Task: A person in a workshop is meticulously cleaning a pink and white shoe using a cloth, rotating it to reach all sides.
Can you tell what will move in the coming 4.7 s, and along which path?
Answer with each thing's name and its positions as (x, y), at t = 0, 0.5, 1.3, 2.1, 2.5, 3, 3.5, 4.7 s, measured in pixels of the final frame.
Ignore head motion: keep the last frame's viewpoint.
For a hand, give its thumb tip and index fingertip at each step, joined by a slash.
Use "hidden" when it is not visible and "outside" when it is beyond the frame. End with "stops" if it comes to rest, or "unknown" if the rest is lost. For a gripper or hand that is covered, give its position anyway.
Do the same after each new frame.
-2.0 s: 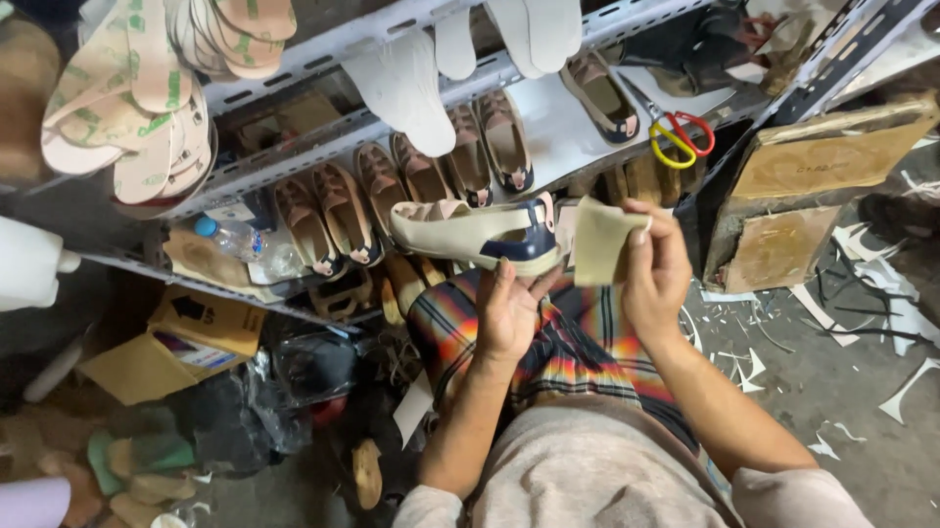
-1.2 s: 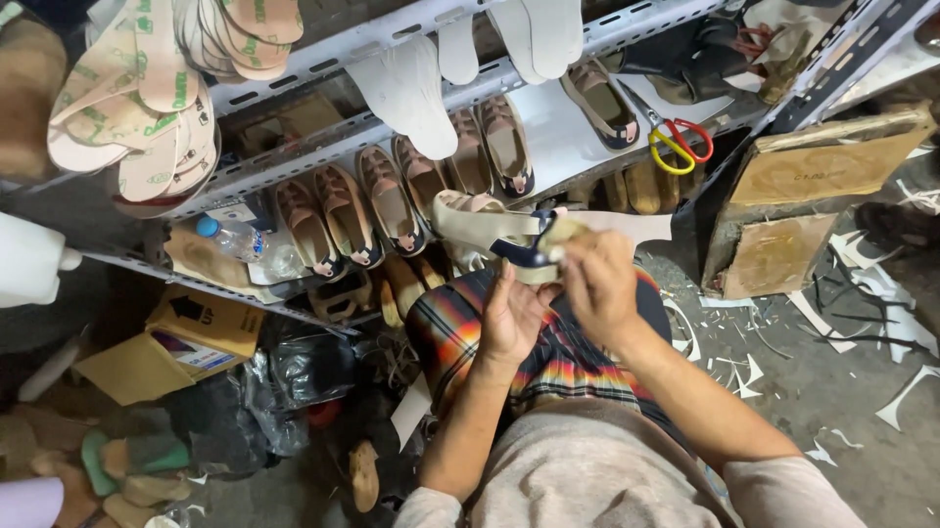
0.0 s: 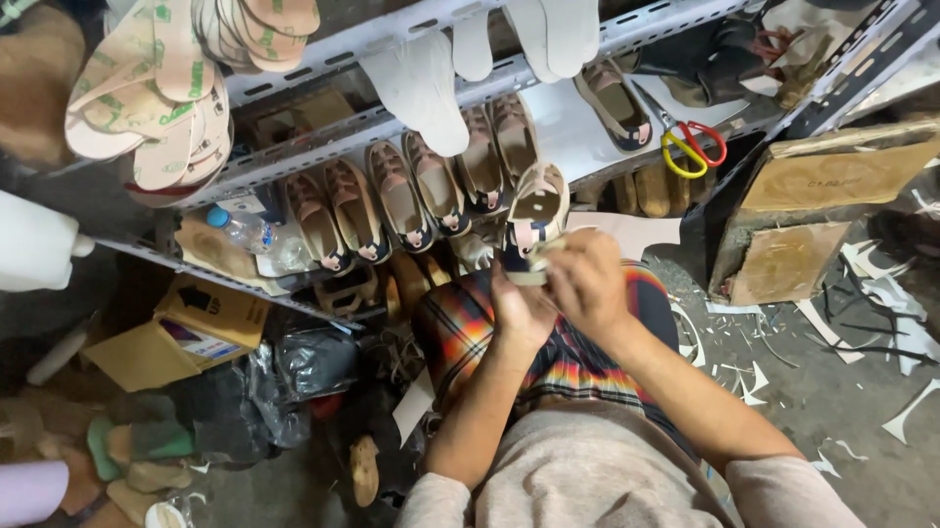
pink and white shoe with navy heel: (535, 220) (535, 221) (536, 215) (542, 212) (542, 214) (547, 220) (547, 223) (560, 252)
small beige cloth: (546, 254) (548, 242) (563, 242) (551, 254) (545, 252) (591, 228) (572, 230) (606, 232)
left hand: (494, 240)/(529, 229) (495, 244)/(530, 239) (486, 243)/(524, 240) (487, 254)/(541, 249) (486, 246)/(536, 249) (473, 261)/(546, 256) (466, 268)/(547, 271) (508, 272)/(546, 264)
right hand: (550, 263)/(543, 251) (546, 262)/(542, 251) (544, 273)/(534, 259) (554, 265)/(546, 250) (550, 265)/(546, 253) (583, 220)/(582, 212) (578, 240)/(578, 232) (602, 233)/(597, 232)

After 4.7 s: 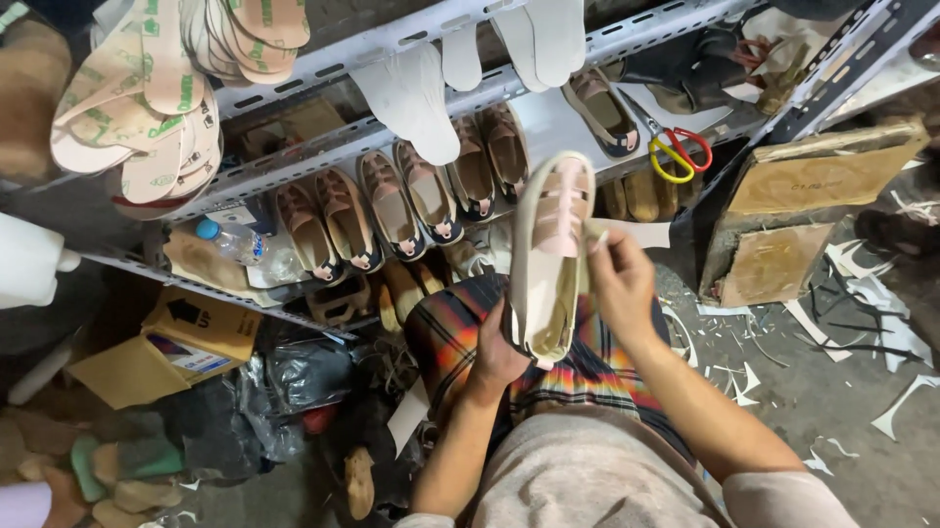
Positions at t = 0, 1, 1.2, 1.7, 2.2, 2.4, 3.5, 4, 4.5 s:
pink and white shoe with navy heel: (551, 260) (563, 277) (562, 279) (559, 283) (565, 284) (564, 291) (558, 282) (561, 280) (558, 289)
small beige cloth: (595, 239) (609, 183) (599, 190) (570, 236) (593, 201) (573, 250) (555, 259) (594, 196) (581, 238)
left hand: (500, 280)/(537, 271) (520, 306)/(541, 289) (518, 313)/(532, 294) (523, 315)/(538, 293) (527, 313)/(542, 286) (530, 315)/(543, 288) (523, 305)/(537, 282) stops
right hand: (591, 240)/(587, 239) (610, 197)/(605, 192) (600, 204)/(602, 199) (579, 235)/(584, 229) (595, 220)/(602, 212) (579, 246)/(586, 237) (556, 273)/(569, 270) (595, 214)/(596, 204) (571, 269)/(567, 261)

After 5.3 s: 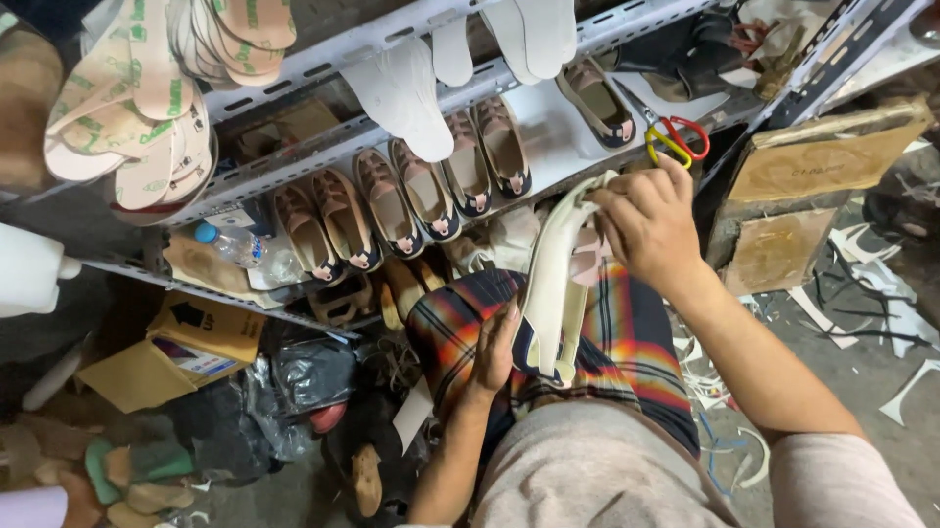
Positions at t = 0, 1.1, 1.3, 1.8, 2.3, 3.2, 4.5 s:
pink and white shoe with navy heel: (560, 282) (554, 276) (554, 275) (554, 277) (548, 313) (536, 305) (536, 309)
small beige cloth: (595, 189) (598, 182) (596, 184) (618, 178) (549, 216) (558, 264) (554, 266)
left hand: (514, 303)/(532, 282) (512, 302)/(528, 276) (512, 301)/(527, 277) (507, 313)/(520, 291) (496, 309)/(528, 277) (503, 342)/(525, 272) (499, 348)/(525, 276)
right hand: (590, 223)/(592, 210) (596, 195)/(595, 188) (594, 205)/(592, 196) (624, 162)/(616, 159) (555, 225)/(548, 226) (568, 280)/(562, 276) (565, 293)/(556, 285)

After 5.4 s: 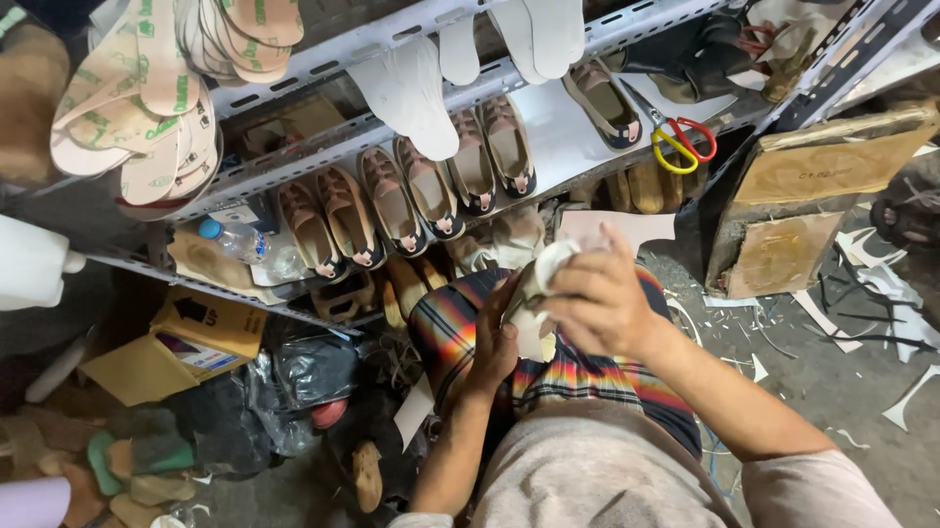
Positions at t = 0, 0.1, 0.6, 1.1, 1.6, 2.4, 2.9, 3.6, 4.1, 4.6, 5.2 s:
pink and white shoe with navy heel: (530, 305) (534, 302) (533, 304) (528, 312) (535, 320) (525, 348) (530, 349) (547, 346) (543, 345) (546, 337) (532, 328)
small beige cloth: (549, 270) (555, 265) (554, 266) (543, 282) (547, 264) (551, 251) (557, 273) (542, 251) (551, 247) (533, 262) (543, 236)
left hand: (505, 333)/(521, 270) (504, 333)/(522, 269) (503, 338)/(525, 271) (496, 332)/(519, 269) (469, 318)/(525, 275) (492, 303)/(576, 321) (521, 300)/(574, 300) (494, 264)/(538, 258) (497, 281)/(534, 271) (488, 279)/(499, 266) (484, 270)/(501, 254)
right hand: (559, 308)/(549, 302) (562, 303)/(550, 294) (559, 302)/(549, 296) (558, 307)/(543, 296) (550, 287)/(538, 276) (557, 269)/(548, 263) (571, 296)/(558, 295) (548, 274)/(539, 267) (557, 265)/(548, 258) (541, 279)/(532, 270) (551, 262)/(539, 251)

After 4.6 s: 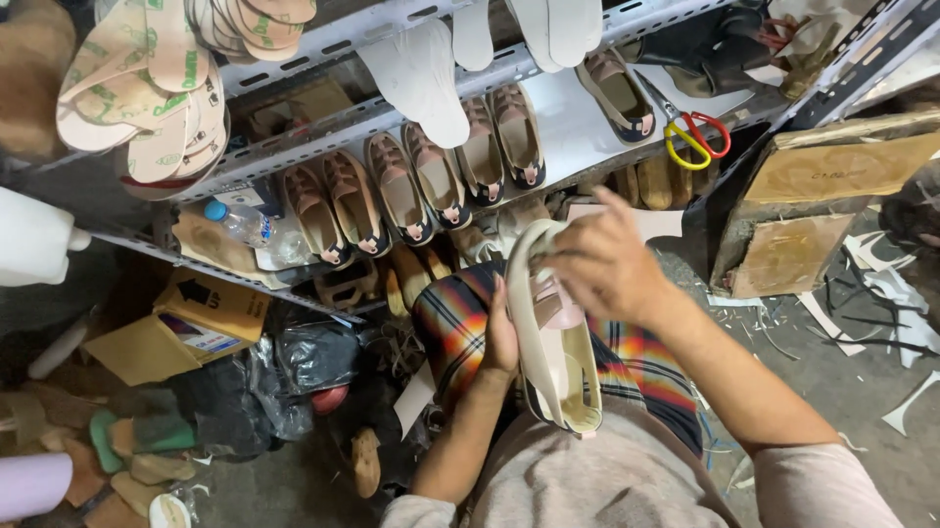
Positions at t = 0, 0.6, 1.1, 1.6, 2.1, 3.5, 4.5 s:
pink and white shoe with navy heel: (554, 330) (540, 320) (536, 308) (531, 307) (528, 304) (508, 289) (506, 280)
small beige cloth: (545, 254) (556, 227) (547, 247) (559, 236) (539, 247) (545, 260) (519, 282)
left hand: (497, 270)/(508, 257) (494, 260)/(511, 245) (482, 258)/(506, 239) (477, 257)/(516, 237) (473, 245)/(504, 229) (447, 254)/(475, 227) (458, 258)/(486, 230)
right hand: (552, 271)/(543, 262) (562, 254)/(551, 242) (550, 279)/(541, 269) (567, 260)/(552, 247) (553, 268)/(539, 257) (554, 272)/(542, 259) (527, 318)/(510, 309)

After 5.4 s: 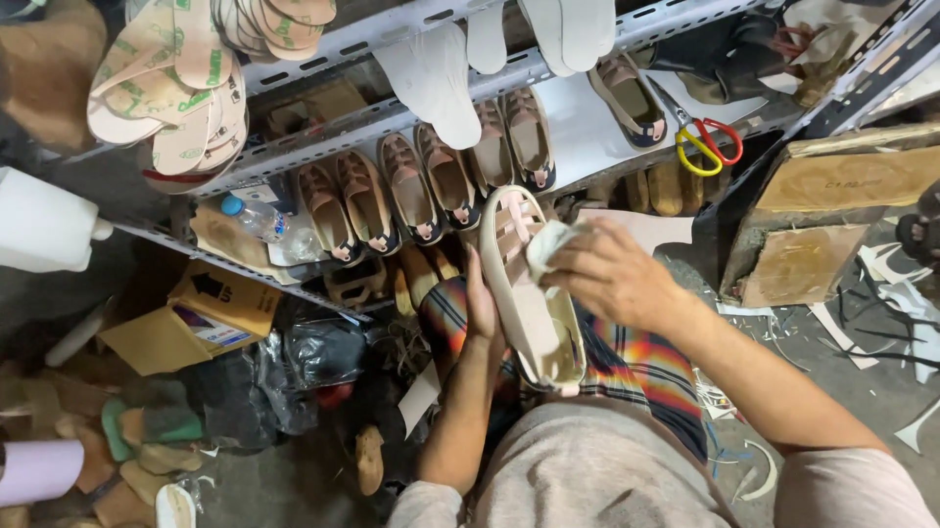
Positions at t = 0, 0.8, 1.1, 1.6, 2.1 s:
pink and white shoe with navy heel: (532, 290) (553, 342) (537, 312) (522, 265) (501, 220)
small beige cloth: (549, 248) (565, 237) (588, 219) (569, 239) (581, 288)
left hand: (480, 239)/(511, 224) (517, 329)/(565, 329) (503, 342)/(568, 335) (477, 317)/(545, 307) (473, 245)/(495, 225)
right hand: (558, 292)/(549, 281) (567, 227)/(555, 223) (599, 204)/(587, 200) (567, 265)/(552, 257) (583, 283)/(570, 285)

